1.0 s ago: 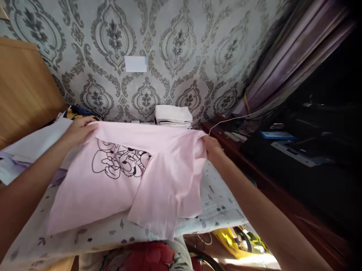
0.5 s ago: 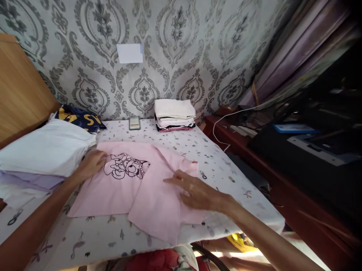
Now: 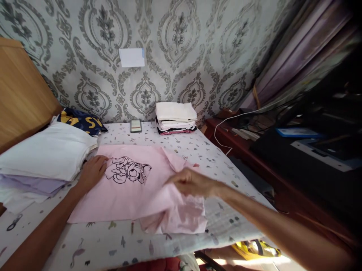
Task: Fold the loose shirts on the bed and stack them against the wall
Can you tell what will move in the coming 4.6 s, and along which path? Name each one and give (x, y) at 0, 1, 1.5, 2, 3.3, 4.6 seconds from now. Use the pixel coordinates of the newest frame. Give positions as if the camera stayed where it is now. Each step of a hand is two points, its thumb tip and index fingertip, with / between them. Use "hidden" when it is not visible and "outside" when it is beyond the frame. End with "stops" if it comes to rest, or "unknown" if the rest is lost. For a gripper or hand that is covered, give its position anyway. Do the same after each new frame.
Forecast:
pink cartoon-print T-shirt: (140, 184) (143, 176) (142, 178) (141, 176) (147, 174) (152, 177)
left hand: (106, 163)/(109, 161) (115, 148)/(116, 149) unknown
right hand: (170, 177)/(167, 183) (169, 127)/(170, 129) (176, 123)/(178, 124) (182, 138)/(183, 138) unknown

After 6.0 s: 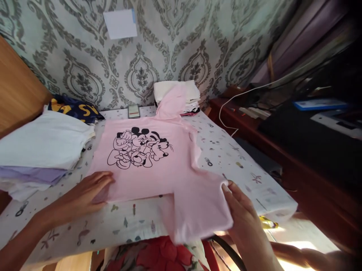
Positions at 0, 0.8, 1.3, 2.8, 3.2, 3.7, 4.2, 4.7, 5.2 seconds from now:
right hand: (218, 186)/(207, 184) (222, 180)/(223, 189) (198, 153)/(201, 153) (174, 128)/(171, 129) (171, 127)/(170, 125) (172, 122)/(173, 119) (172, 126)/(171, 129) (181, 152)/(181, 145) (195, 151)/(194, 145)

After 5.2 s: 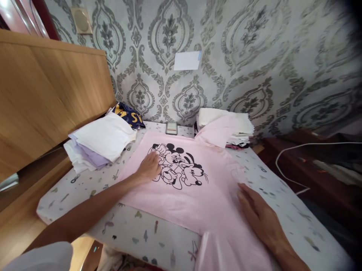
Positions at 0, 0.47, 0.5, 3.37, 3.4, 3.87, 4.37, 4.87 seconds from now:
pink cartoon-print T-shirt: (184, 178) (183, 176) (183, 176) (185, 167) (184, 167) (186, 167) (186, 165) (190, 164)
left hand: (162, 165)/(160, 154) (168, 161)/(165, 149) (172, 161)/(168, 150) unknown
right hand: (240, 194)/(238, 185) (240, 194)/(239, 187) (240, 195)/(239, 187) (260, 205)/(260, 208) (258, 206)/(259, 209) (259, 208)/(263, 216) (218, 194)/(213, 182) (221, 195)/(215, 186)

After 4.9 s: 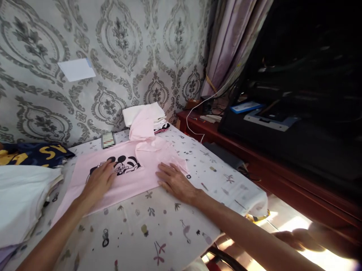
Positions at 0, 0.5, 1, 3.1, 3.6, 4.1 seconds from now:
pink cartoon-print T-shirt: (129, 170) (131, 173) (131, 168) (131, 172) (130, 174) (121, 168)
left hand: (114, 172)/(116, 164) (151, 148)/(156, 148) (110, 169)/(113, 169) (89, 152)/(92, 149) (86, 153)/(88, 155) unknown
right hand: (159, 180)/(155, 175) (168, 171)/(165, 172) (167, 171)/(162, 169) (151, 119)/(152, 108) (146, 116)/(143, 115) (143, 114)/(148, 115)

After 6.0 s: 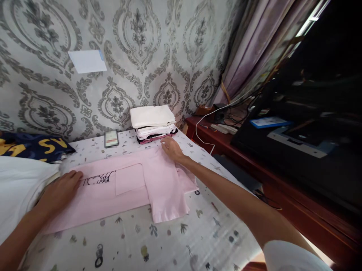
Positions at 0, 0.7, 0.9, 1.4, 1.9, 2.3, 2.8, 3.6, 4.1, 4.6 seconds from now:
pink cartoon-print T-shirt: (127, 182) (130, 184) (132, 185) (134, 186) (133, 178) (130, 180) (133, 180) stops
left hand: (77, 178)/(81, 179) (146, 157)/(150, 157) (160, 155)/(164, 153) (171, 156)/(172, 149) (185, 226)/(183, 208) (158, 202)/(160, 200) (117, 170)/(114, 168) (151, 174)/(153, 176) (154, 150)/(156, 151) (155, 146)/(154, 148)
right hand: (164, 144)/(161, 142) (166, 146)/(167, 145) (168, 147)/(168, 144) (171, 144)/(166, 142) (168, 145)/(165, 147) (165, 148)/(166, 151) (164, 149)/(165, 152) (166, 147)/(168, 148) stops

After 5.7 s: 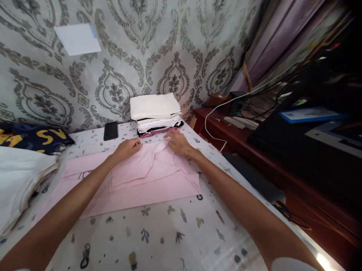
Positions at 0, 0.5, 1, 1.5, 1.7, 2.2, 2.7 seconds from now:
left hand: (141, 144)/(140, 146) (153, 159)/(153, 161) (151, 159)/(153, 160) (131, 151)/(132, 152) (115, 157)/(114, 157) (134, 176)/(135, 180) (127, 181)/(130, 183)
right hand: (170, 143)/(163, 138) (171, 145)/(163, 138) (173, 146)/(165, 141) (169, 147)/(161, 143) (158, 161)/(149, 159) (166, 152)/(158, 150) (170, 150)/(164, 153)

